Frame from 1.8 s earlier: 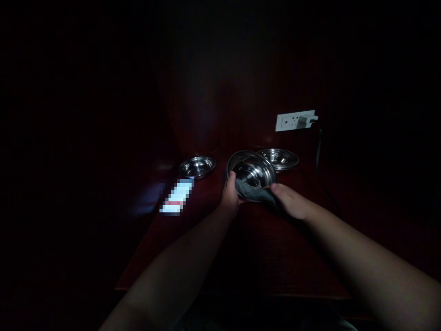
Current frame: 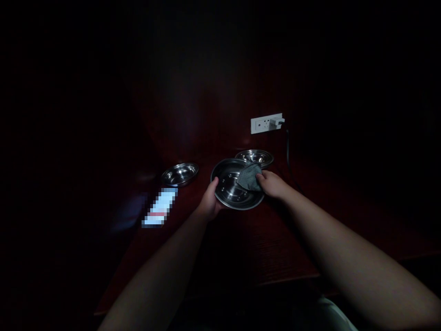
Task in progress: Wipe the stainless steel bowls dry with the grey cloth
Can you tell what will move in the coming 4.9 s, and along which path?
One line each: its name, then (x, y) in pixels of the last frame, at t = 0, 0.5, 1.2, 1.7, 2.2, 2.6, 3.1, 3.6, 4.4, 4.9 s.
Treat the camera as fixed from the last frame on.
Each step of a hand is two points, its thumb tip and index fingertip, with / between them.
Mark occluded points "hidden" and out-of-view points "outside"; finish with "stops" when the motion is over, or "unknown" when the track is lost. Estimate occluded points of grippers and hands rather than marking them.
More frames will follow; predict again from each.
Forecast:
stainless steel bowl: (238, 184) (236, 179) (238, 183) (241, 187) (244, 189) (248, 190) stops
grey cloth: (249, 177) (251, 177) (253, 178) (248, 176) (240, 177) (236, 180) (234, 181) (237, 186) (243, 206) (237, 190)
left hand: (217, 178)/(230, 179) (223, 180)/(216, 170) (228, 184)/(220, 174) (229, 186)/(223, 175) (233, 191)/(229, 175) (232, 182)/(233, 173) (231, 182)/(230, 173) (226, 179)/(230, 175) (227, 180)/(230, 175) (230, 179)/(231, 174)
right hand: (255, 174)/(253, 179) (253, 173)/(253, 181) (254, 179)/(262, 169) (256, 178)/(254, 174) (247, 184)/(246, 176) (236, 193)/(231, 181) (236, 195)/(230, 182) (236, 202)/(227, 197) (243, 208)/(237, 208) (238, 198)/(231, 183)

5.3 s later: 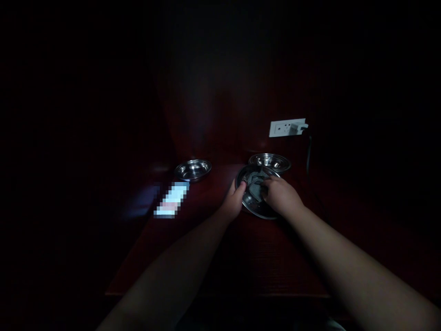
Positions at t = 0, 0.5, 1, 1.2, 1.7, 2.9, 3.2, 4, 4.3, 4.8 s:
grey cloth: (257, 185) (256, 198) (254, 204) stops
right hand: (263, 191)/(260, 187) (264, 207)/(264, 208) (258, 210)/(257, 210) (257, 209)/(258, 211) (257, 209)/(259, 211) (256, 208)/(258, 210) (257, 209)/(258, 211) (256, 208)/(258, 211) (259, 208)/(262, 209) (256, 207)/(258, 210)

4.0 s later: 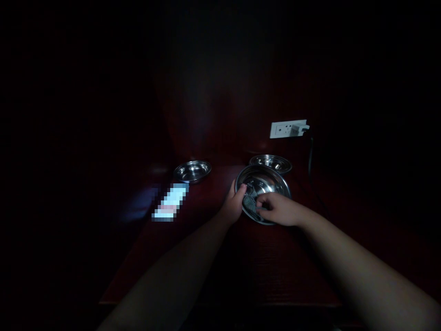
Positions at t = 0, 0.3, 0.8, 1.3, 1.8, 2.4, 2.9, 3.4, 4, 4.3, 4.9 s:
stainless steel bowl: (263, 194) (262, 193) (263, 194) (274, 202) (266, 198) (260, 192) (258, 189) (255, 187) (245, 182) (243, 179) (250, 185)
grey cloth: (252, 204) (255, 204) (252, 205) (257, 186) (265, 183) (253, 202) (251, 200) (254, 196) (278, 171) (288, 169) (274, 186)
left hand: (245, 184)/(246, 177) (245, 184)/(245, 176) (246, 184)/(247, 178) (254, 188)/(258, 178) (250, 189)/(250, 176) (243, 186)/(243, 174) (240, 185)/(239, 173) (238, 184)/(236, 172) (229, 180)/(225, 171) (225, 179)/(222, 171) (232, 180)/(231, 174)
right hand: (257, 212)/(259, 214) (260, 211)/(263, 213) (257, 211)/(258, 214) (256, 196)/(255, 196) (267, 187)/(266, 186) (258, 206)/(260, 207) (254, 207)/(255, 208) (258, 204)/(259, 204) (276, 180)/(278, 180) (287, 173)/(288, 176) (271, 183)/(278, 178)

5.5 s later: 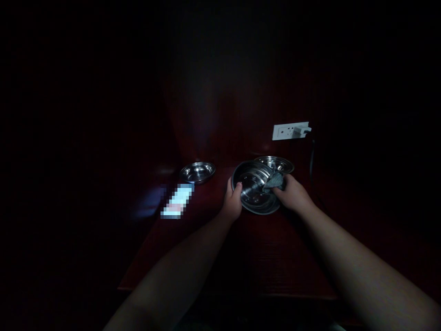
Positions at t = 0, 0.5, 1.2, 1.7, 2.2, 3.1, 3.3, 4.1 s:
stainless steel bowl: (256, 188) (260, 198) (258, 188) (256, 192) (258, 190) (257, 194) (257, 194) (254, 191)
left hand: (240, 182)/(238, 174) (243, 185)/(246, 179) (252, 194)/(239, 176) (242, 195)/(240, 180) (240, 183)/(238, 176) (242, 189)/(241, 182) stops
right hand: (272, 187)/(277, 178) (272, 189)/(270, 186) (274, 183)/(272, 182) (271, 189)/(268, 188) (273, 183)/(271, 184) (270, 186)/(268, 185) stops

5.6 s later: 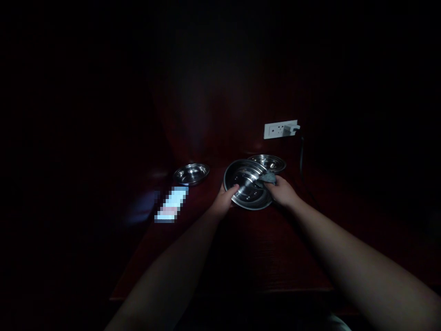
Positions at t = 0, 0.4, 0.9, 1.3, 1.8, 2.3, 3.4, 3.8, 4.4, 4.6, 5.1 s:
stainless steel bowl: (249, 185) (250, 190) (250, 187) (250, 192) (249, 187) (251, 193) (248, 192) (247, 187) (250, 194) (250, 193) (248, 188)

